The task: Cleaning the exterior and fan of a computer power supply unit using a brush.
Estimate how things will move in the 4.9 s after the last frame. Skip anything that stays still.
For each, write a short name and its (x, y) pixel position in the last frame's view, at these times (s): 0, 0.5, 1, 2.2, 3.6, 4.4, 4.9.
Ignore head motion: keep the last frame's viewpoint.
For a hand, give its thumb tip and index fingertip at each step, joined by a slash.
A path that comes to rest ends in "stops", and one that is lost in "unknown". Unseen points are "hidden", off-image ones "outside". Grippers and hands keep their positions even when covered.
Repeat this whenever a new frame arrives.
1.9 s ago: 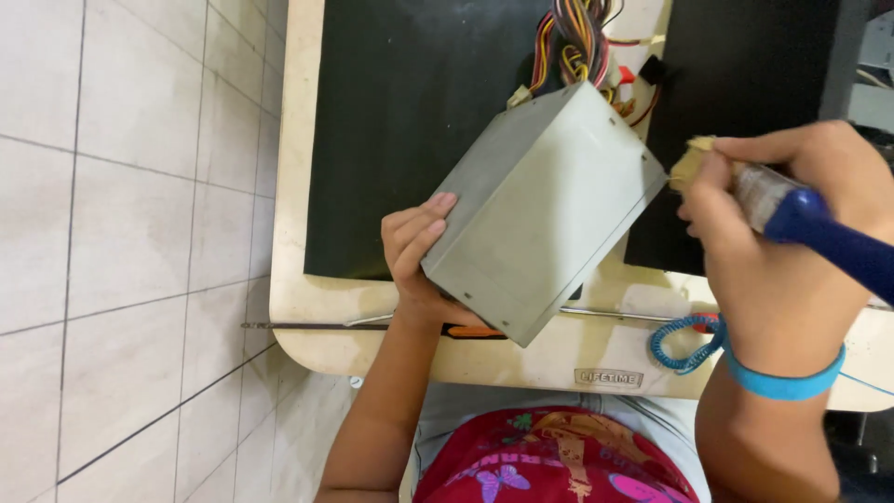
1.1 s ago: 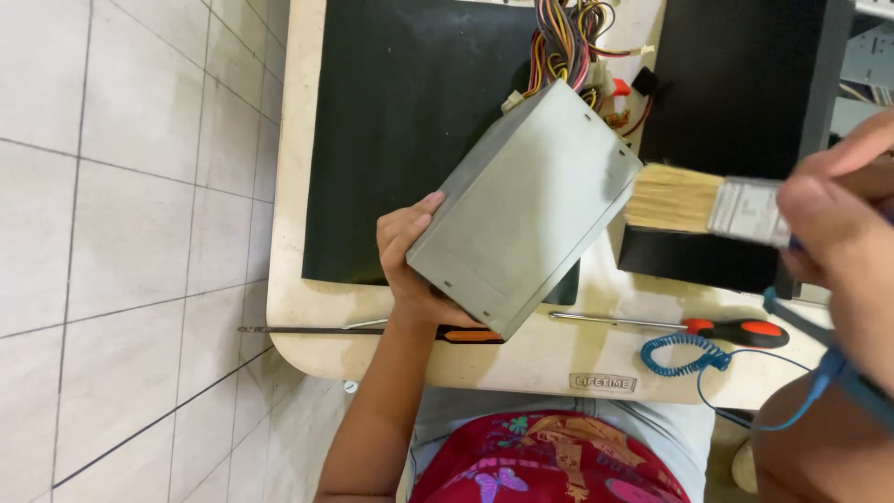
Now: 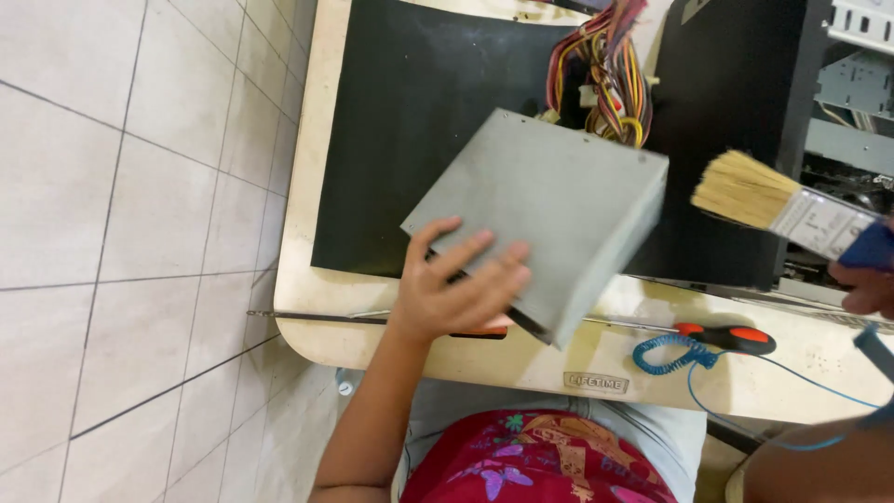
grey power supply unit with cables: (542, 221) (494, 177) (488, 181) (489, 194) (485, 194) (487, 185) (488, 183)
blue and yellow paintbrush: (852, 238) (781, 287) (684, 320) (445, 83) (401, 145) (552, 12) (645, 140)
left hand: (520, 267)/(527, 271) (390, 219)/(480, 223) (446, 273)/(463, 208) (480, 301)/(378, 160) (472, 300)/(396, 163) (477, 303)/(374, 158) (480, 303)/(374, 159)
right hand: (836, 300)/(835, 266) (795, 305)/(817, 312) (671, 328)/(667, 298) (405, 107)/(416, 99) (345, 165)/(386, 194) outside (623, 116)/(639, 125)

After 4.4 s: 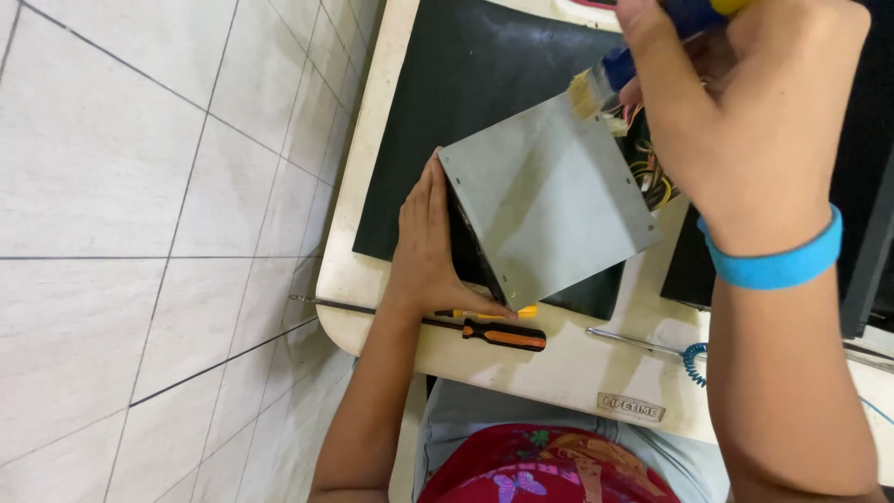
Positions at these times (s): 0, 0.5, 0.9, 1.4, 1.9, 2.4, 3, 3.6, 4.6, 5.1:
blue and yellow paintbrush: (657, 35) (732, 173) (750, 87) (755, 146) (696, 40) (804, 173) (798, 280) (699, 279) (754, 186) (665, 176)
right hand: outside (711, 145)/(726, 156) (760, 42)/(774, 59) (712, 123)/(732, 130) (676, 2)/(689, 12) (782, 129)/(770, 159) (757, 260)/(761, 253) (660, 266)/(658, 260) (699, 161)/(708, 178) (636, 168)/(623, 173)

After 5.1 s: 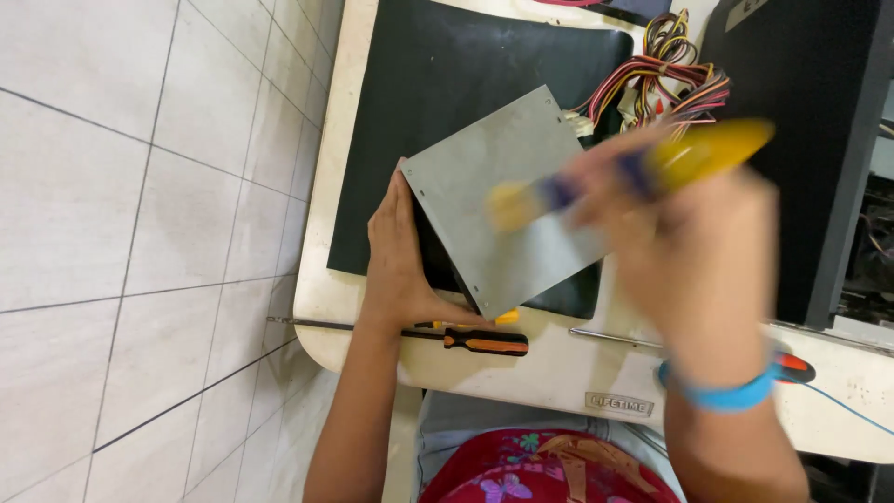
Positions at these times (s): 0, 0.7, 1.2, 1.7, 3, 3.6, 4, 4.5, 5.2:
blue and yellow paintbrush: (622, 175) (518, 199) (464, 223) (631, 56) (692, 32) (644, 107) (725, 208) (628, 135) (622, 49)
right hand: (592, 168)/(580, 174) (484, 201)/(485, 197) (445, 228)/(438, 206) outside/(635, 62) outside/(709, 26) (596, 70)/(636, 111) (663, 180)/(688, 220) (582, 135)/(623, 156) (579, 2)/(598, 72)

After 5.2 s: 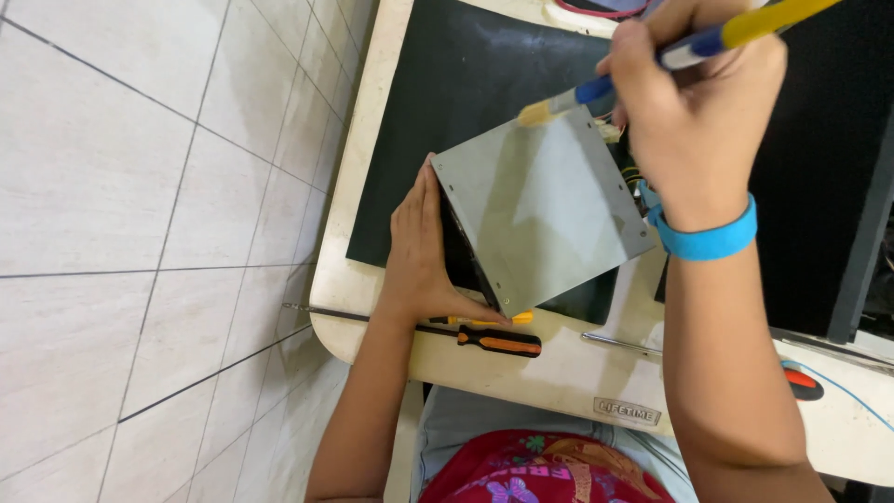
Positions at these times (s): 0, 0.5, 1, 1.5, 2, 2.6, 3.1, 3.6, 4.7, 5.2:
grey power supply unit with cables: (541, 205) (536, 204) (533, 204) (537, 206) (533, 204) (538, 205) (540, 207) (535, 204) (547, 197) (483, 197)
blue and yellow paintbrush: (664, 61) (712, 218) (596, 132) (668, 294) (560, 215) (532, 210) (643, 329) (758, 380) (780, 361) (647, 299)
left hand: (512, 324)/(427, 172) (514, 324)/(426, 172) (515, 324)/(426, 171) (516, 323)/(427, 174) (513, 325)/(426, 174) (512, 326)/(429, 174) (504, 323)/(427, 176) (511, 327)/(422, 171) (546, 314)/(513, 115) (370, 181)/(377, 151)
right hand: (624, 14)/(639, 82) (645, 209)/(663, 252) (534, 101)/(567, 135) (593, 268)/(628, 319) (504, 204)/(551, 244) (491, 184)/(534, 216) (590, 322)/(596, 316) (694, 335)/(696, 358) (769, 419)/(763, 374) (567, 349)/(621, 347)

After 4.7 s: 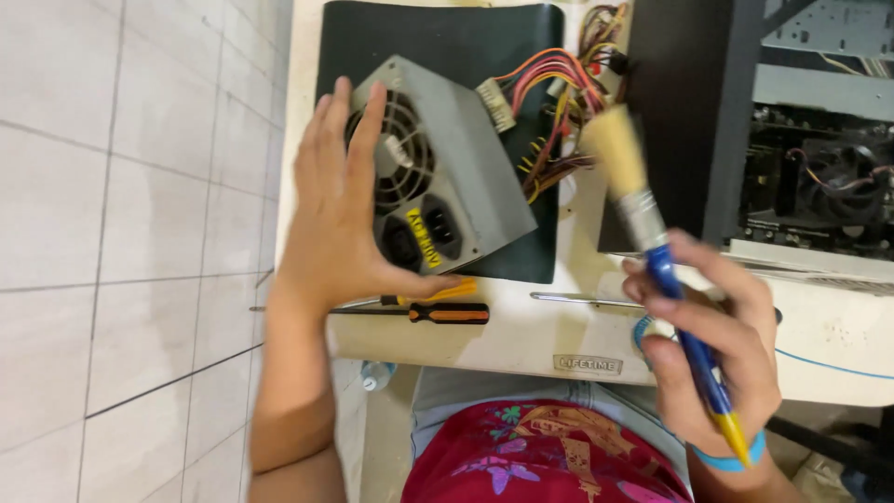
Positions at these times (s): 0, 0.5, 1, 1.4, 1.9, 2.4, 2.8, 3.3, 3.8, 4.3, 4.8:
grey power supply unit with cables: (436, 168) (420, 183) (432, 183) (435, 172) (396, 170) (396, 189) (372, 195) (385, 196) (382, 118) (406, 133) (429, 137)
blue and yellow paintbrush: (668, 286) (570, 252) (544, 223) (543, 231) (578, 204) (592, 214) (550, 188) (498, 79) (625, 143) (682, 55) (542, 85)
left hand: (467, 280)/(377, 97) (306, 185)/(311, 156) (357, 108)/(379, 92) (355, 143)/(382, 89) (344, 137)/(365, 70) (333, 163)/(348, 109) (290, 188)/(290, 123) (322, 224)/(300, 152) (322, 83)/(331, 22) (313, 84)/(342, 10) (330, 76)/(356, 11)
right hand: (660, 344)/(657, 302) (506, 313)/(550, 302) (498, 279)/(543, 261) (512, 275)/(543, 259) (544, 245)/(581, 230) (553, 205)/(561, 191) (504, 148)/(548, 111) (458, 94)/(469, 70) (616, 108)/(596, 89) (707, 137)/(702, 101) (527, 66)/(521, 46)

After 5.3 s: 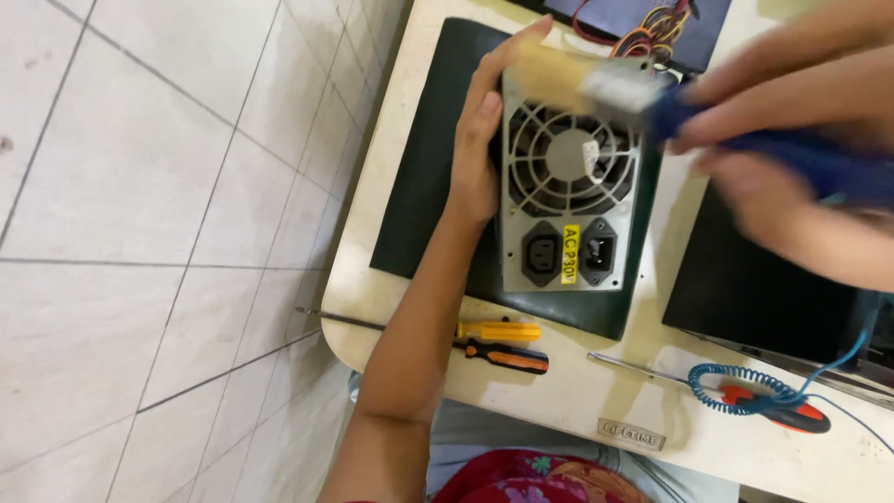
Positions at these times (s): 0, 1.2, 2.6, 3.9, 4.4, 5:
grey power supply unit with cables: (570, 176) (587, 187) (567, 171) (554, 158) (551, 151) (558, 162)
blue and yellow paintbrush: (726, 133) (731, 232) (744, 317) (617, 413) (687, 407) (769, 401)
left hand: (492, 101)/(541, 32) (528, 129)/(561, 49) (496, 108)/(529, 36) (510, 125)/(517, 33) (510, 119)/(514, 31) (512, 127)/(519, 49)
right hand: (865, 127)/(820, 113) (734, 254)/(680, 216) (730, 289)/(672, 285) (566, 399)/(568, 366) (639, 374)/(654, 357) (707, 352)/(693, 350)

